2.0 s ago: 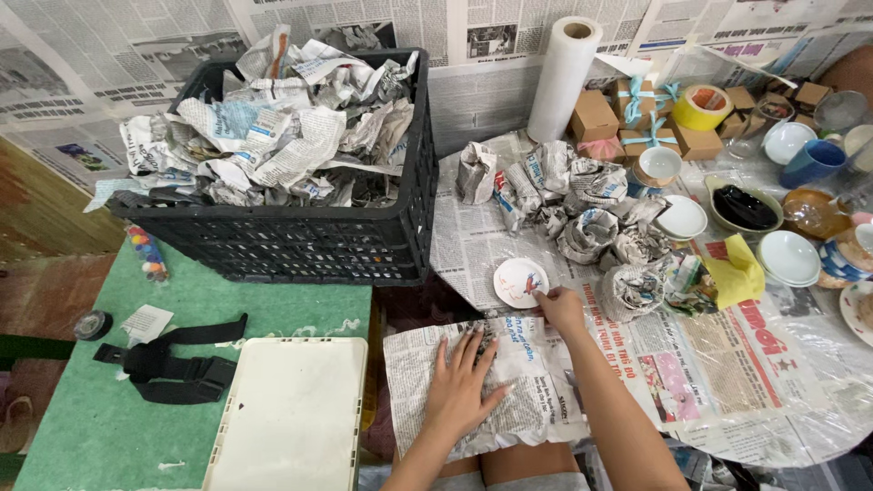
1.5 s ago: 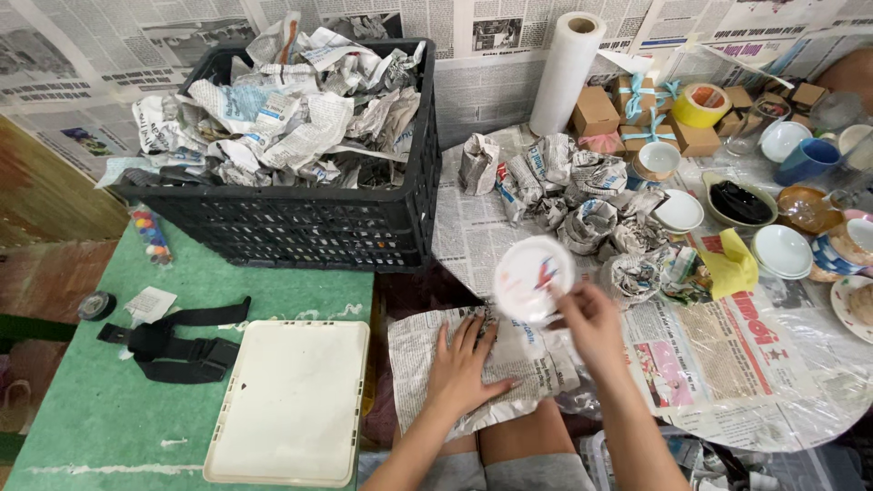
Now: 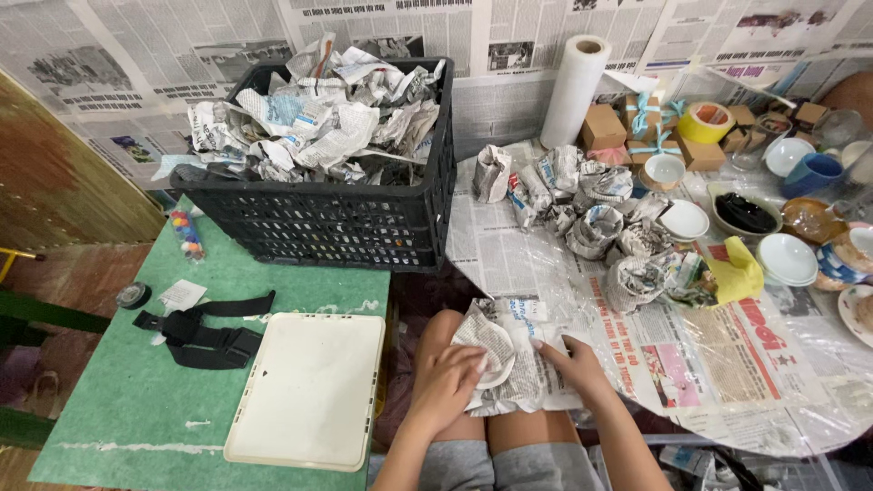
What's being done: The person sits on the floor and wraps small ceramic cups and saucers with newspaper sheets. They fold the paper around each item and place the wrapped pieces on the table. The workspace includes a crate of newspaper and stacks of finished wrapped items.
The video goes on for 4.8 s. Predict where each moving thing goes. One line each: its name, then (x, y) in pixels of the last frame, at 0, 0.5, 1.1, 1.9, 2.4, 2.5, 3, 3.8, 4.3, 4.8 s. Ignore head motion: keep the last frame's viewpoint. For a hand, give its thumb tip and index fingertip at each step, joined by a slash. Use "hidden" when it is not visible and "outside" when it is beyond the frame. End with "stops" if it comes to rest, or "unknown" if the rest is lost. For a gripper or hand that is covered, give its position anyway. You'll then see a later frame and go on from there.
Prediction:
newspaper wrapping sheet: (516, 355) (497, 370) (497, 375) (495, 384) (505, 390) (504, 389) (500, 377) (484, 367) stops
left hand: (479, 369)/(484, 361) (468, 363)/(475, 349) (477, 365)/(453, 325) (437, 394)/(441, 361) (477, 380)/(475, 355) (476, 375)/(475, 357) (474, 368)/(472, 359) (482, 386)/(477, 370) (480, 384)/(474, 367) (488, 388)/(479, 358)
right hand: (542, 350)/(549, 354) (514, 391)/(514, 370) (484, 351)/(487, 307) (500, 367)/(477, 345) (502, 371)/(488, 352) (504, 376)/(488, 359) (529, 421)/(508, 382) (489, 380)/(491, 354) (494, 366)/(499, 342) (502, 366)/(503, 356)

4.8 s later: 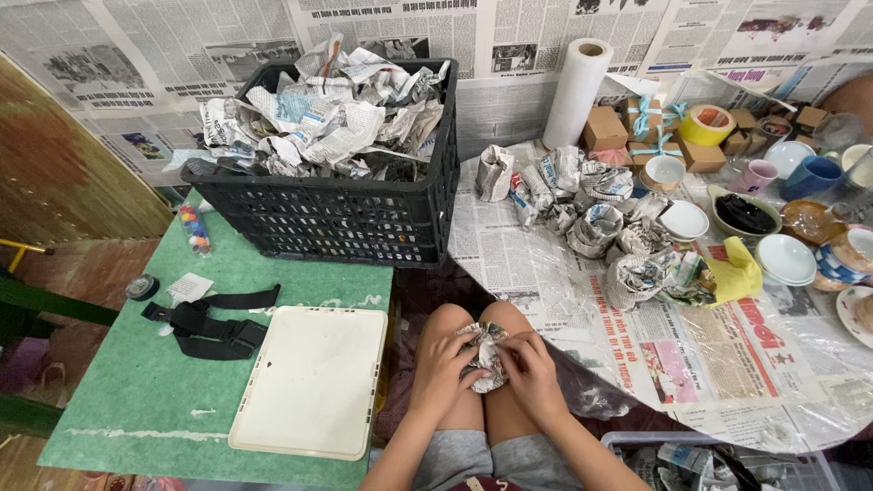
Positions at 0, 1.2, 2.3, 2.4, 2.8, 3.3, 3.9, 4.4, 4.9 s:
newspaper wrapping sheet: (483, 356) (487, 357) (514, 341) (517, 343) (535, 325) (569, 303) (731, 262) (708, 241) (696, 232)
left hand: (488, 376)/(480, 347) (466, 349)/(479, 338) (489, 325)/(492, 327) (495, 327)/(495, 330) (512, 315)/(507, 310) (542, 295)/(536, 290) (619, 318)/(623, 315) (627, 303)/(631, 294) (610, 274)/(614, 269)
right hand: (502, 354)/(502, 344) (500, 375)/(487, 357) (542, 335)/(532, 323) (542, 332)/(526, 325) (532, 332)/(533, 319) (561, 316)/(555, 308) (711, 302)/(722, 295) (684, 282)/(686, 269) (682, 225)/(695, 241)

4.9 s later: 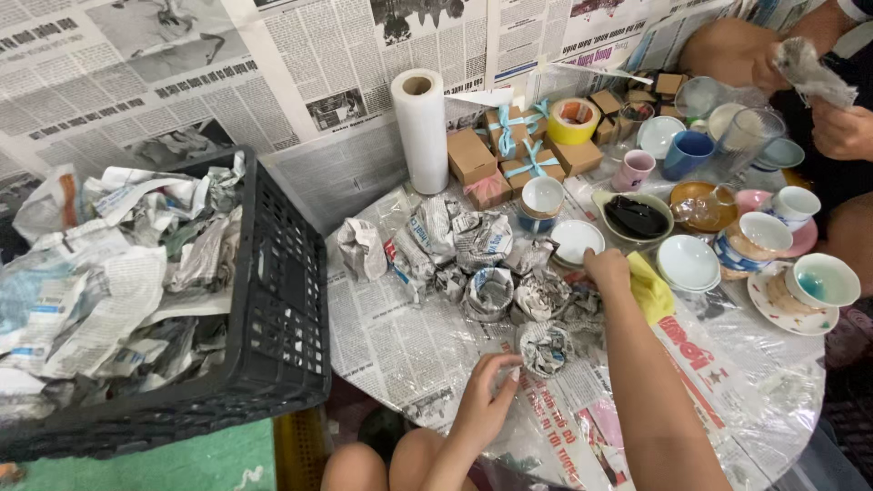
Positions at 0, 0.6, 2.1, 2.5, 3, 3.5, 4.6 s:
newspaper wrapping sheet: (587, 322) (587, 322) (606, 328) (601, 325) (601, 314) (593, 312) (551, 382)
small plain white saucer: (577, 241) (627, 194) (417, 366) stops
newspaper-wrapped cup: (544, 349) (544, 349) (544, 349) (550, 344) (553, 348) (549, 349) (502, 402)
left hand: (517, 373)/(521, 360) (490, 363)/(498, 352) (496, 379)/(464, 335) (561, 373)/(529, 338) (559, 375)/(534, 327) (558, 374)/(529, 323) (292, 470)/(287, 436)
right hand: (585, 243)/(603, 255) (646, 222)/(635, 242) (593, 333)/(611, 314) (584, 355)/(589, 310) (617, 328)/(626, 307) (617, 308)/(636, 302) (372, 416)/(376, 383)

